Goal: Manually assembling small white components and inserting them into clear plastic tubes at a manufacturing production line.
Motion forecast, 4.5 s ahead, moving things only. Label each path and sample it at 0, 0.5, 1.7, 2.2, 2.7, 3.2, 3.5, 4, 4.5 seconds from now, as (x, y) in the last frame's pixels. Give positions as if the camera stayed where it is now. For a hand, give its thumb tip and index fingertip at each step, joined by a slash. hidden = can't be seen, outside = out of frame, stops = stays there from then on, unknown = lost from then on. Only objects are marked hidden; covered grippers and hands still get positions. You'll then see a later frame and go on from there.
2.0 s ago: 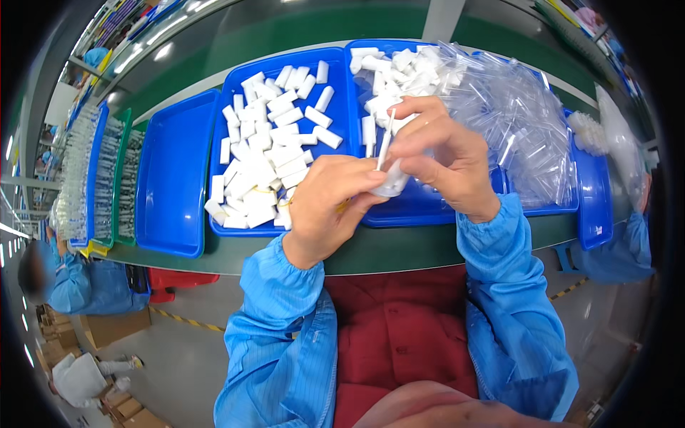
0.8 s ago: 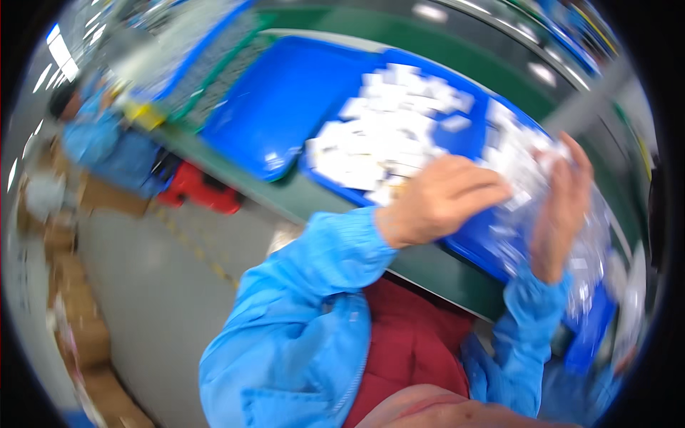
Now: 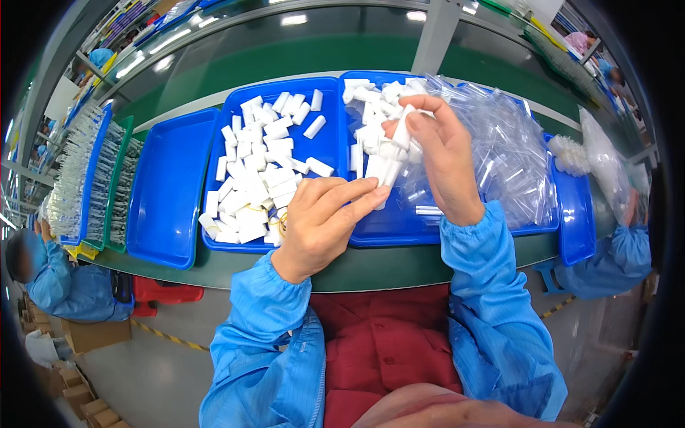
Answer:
bunch of white plastic components: (382, 174) (394, 190) (283, 154) (370, 178) (372, 173) (385, 169) (401, 182) (264, 164) (270, 152)
left hand: (360, 208)/(384, 190) (365, 221)/(373, 203) (281, 164)/(273, 152) (360, 218)/(381, 204) (361, 212)/(384, 196) (370, 213)/(376, 194) (379, 215)/(383, 196) (268, 170)/(250, 164) (280, 179)/(277, 167)
right hand: (414, 115)/(404, 100) (404, 185)/(420, 165) (314, 140)/(308, 130) (398, 115)/(396, 101) (402, 114)/(399, 113) (412, 158)/(413, 147) (420, 162)/(425, 151) (331, 154)/(330, 149) (345, 148)/(327, 129)

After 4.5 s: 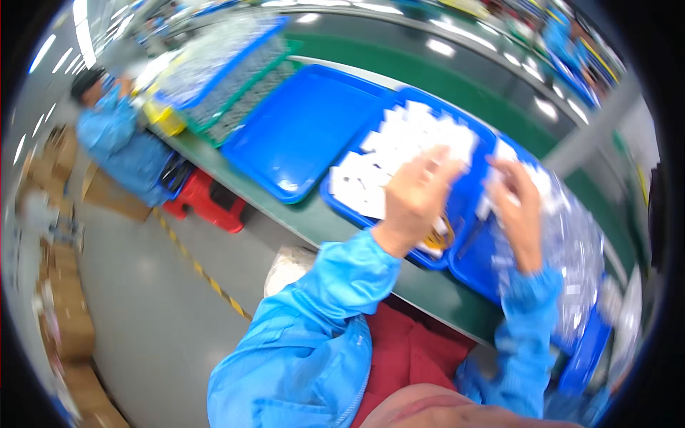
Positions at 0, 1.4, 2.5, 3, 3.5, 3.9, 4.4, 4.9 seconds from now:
bunch of white plastic components: (455, 150) (519, 241) (517, 215) (478, 134) (489, 165) (502, 213) (494, 217) (495, 213)
clear plastic tube: hidden hidden hidden hidden hidden (547, 209) (536, 214) (533, 214)
left hand: (445, 174)/(455, 164) (490, 250)/(517, 256) (502, 233)/(511, 187) (486, 141)/(488, 132) (495, 169)/(494, 161) (505, 236)/(510, 183) (492, 236)/(509, 178) (496, 229)/(507, 201)
right hand: (498, 187)/(493, 164) (556, 225)/(557, 214) (526, 238)/(542, 203) (514, 235)/(514, 223) (511, 229)/(519, 210) (561, 216)/(560, 197) (542, 223)/(545, 203) (543, 222)/(542, 206)

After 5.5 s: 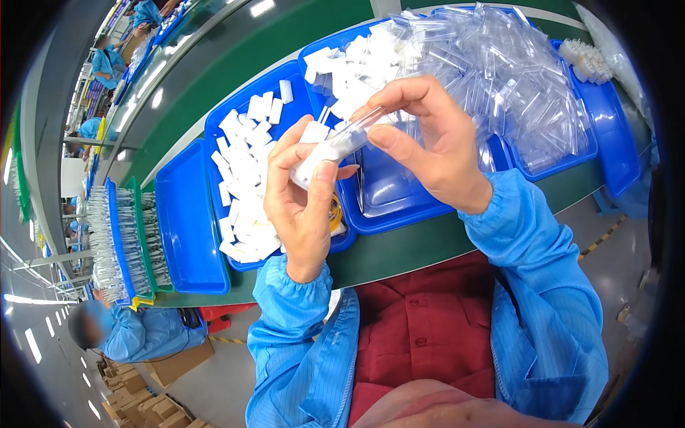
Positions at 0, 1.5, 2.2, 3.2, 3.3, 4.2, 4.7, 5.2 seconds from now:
bunch of white plastic components: (319, 155) (352, 148) (357, 144) (334, 138) (333, 135) (351, 147) (347, 141) (347, 142)
clear plastic tube: (358, 128) (386, 122) hidden hidden hidden hidden hidden hidden
clear plastic tube: hidden hidden hidden hidden hidden (397, 100) (393, 109) (389, 115)
left hand: (328, 161)/(319, 141) (331, 182)/(312, 146) (355, 180)/(328, 149) (344, 161)/(322, 137) (345, 160)/(325, 136) (355, 168)/(345, 146) (349, 165)/(337, 142) (349, 162)/(338, 141)
right hand: (375, 134)/(376, 101) (406, 121)/(397, 88) (391, 153)/(378, 107) (453, 172)/(445, 164) (448, 169)/(437, 158) (393, 98)/(401, 63) (387, 112)/(402, 77) (376, 126)/(399, 85)

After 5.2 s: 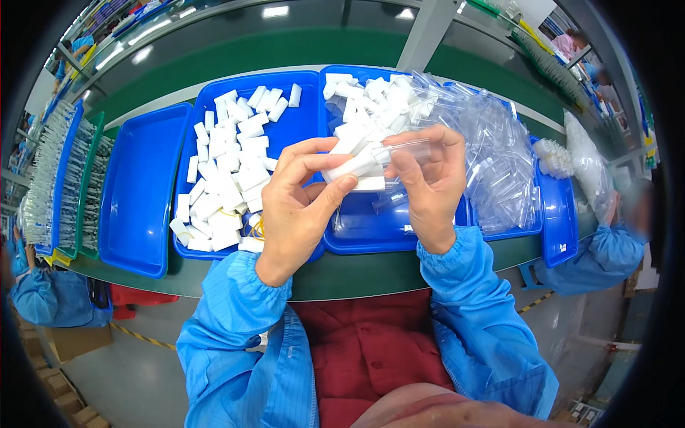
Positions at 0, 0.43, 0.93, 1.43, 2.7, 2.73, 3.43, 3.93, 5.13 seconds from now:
bunch of white plastic components: (356, 160) (355, 162) (342, 163) (366, 157) (343, 155) (346, 156) (351, 164) (354, 163) (371, 160)
clear plastic tube: (405, 152) (402, 157) (387, 159) (399, 148) hidden hidden hidden hidden hidden
clear plastic tube: hidden hidden hidden hidden hidden hidden (408, 148) (399, 154) (393, 154)
right hand: (393, 156)/(420, 132) (389, 159)/(416, 137) (382, 164)/(408, 137) (402, 153)/(411, 131) (417, 187)/(424, 162) (424, 170)/(434, 144) (402, 141)/(403, 129) (383, 153)/(406, 140) (408, 143)/(406, 127)

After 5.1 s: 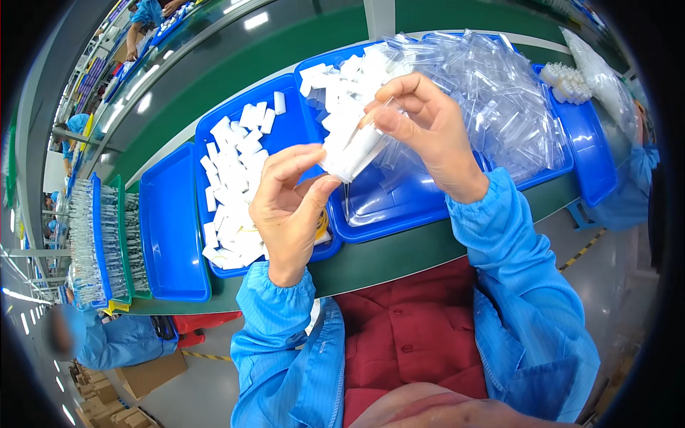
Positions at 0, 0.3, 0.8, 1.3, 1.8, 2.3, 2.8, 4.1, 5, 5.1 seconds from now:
bunch of white plastic components: (351, 148) (352, 155) (321, 147) (316, 149) (340, 155) (332, 155) (325, 156) (354, 151) (219, 144) (223, 143)
clear plastic tube: hidden hidden hidden hidden (371, 135) (372, 136) (365, 137) (383, 143) hidden hidden
left hand: (334, 178)/(319, 153) (348, 187)/(324, 158) (343, 170)/(319, 143) (331, 171)/(311, 150) (349, 178)/(334, 158) (341, 174)/(328, 155) (337, 176)/(326, 155) (359, 189)/(330, 150) (226, 155)/(209, 149) (230, 153)/(214, 148)
right hand: (380, 119)/(378, 102) (369, 159)/(368, 121) (367, 145)/(362, 120) (406, 193)/(388, 178) (372, 113)/(363, 80) (360, 138)/(372, 110) (352, 140)/(367, 112) (367, 163)/(375, 121) (285, 93)/(273, 93) (287, 94)/(272, 97)

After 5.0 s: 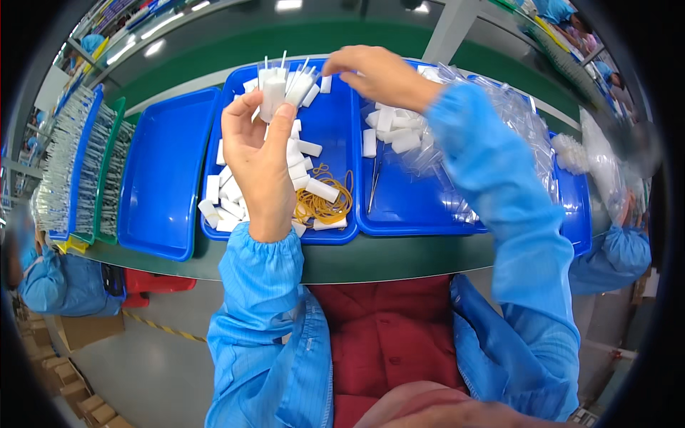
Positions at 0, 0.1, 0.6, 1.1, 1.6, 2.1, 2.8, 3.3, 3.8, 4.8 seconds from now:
bunch of white plastic components: (283, 90) (283, 91) (288, 88) (385, 128) (426, 139) (421, 145) (416, 144) (420, 145) (420, 145) (438, 147)
clear plastic tube: hidden hidden hidden hidden (475, 122) (463, 134) (447, 142) (436, 147) hidden hidden
left hand: (289, 103)/(266, 91) (290, 104)/(268, 93) (294, 102)/(272, 82) (387, 147)/(380, 120) (421, 163)/(422, 137) (419, 161)/(413, 135) (415, 157)/(413, 135) (414, 156)/(415, 142) (416, 166)/(416, 145) (421, 181)/(424, 148)
right hand: (345, 75)/(332, 69) (338, 76)/(322, 74) (391, 117)/(382, 106) (431, 179)/(417, 160) (482, 124)/(477, 102) (461, 140)/(470, 119) (462, 146)/(461, 129) (448, 154)/(450, 141) (447, 158)/(449, 144) (457, 163)/(465, 137)

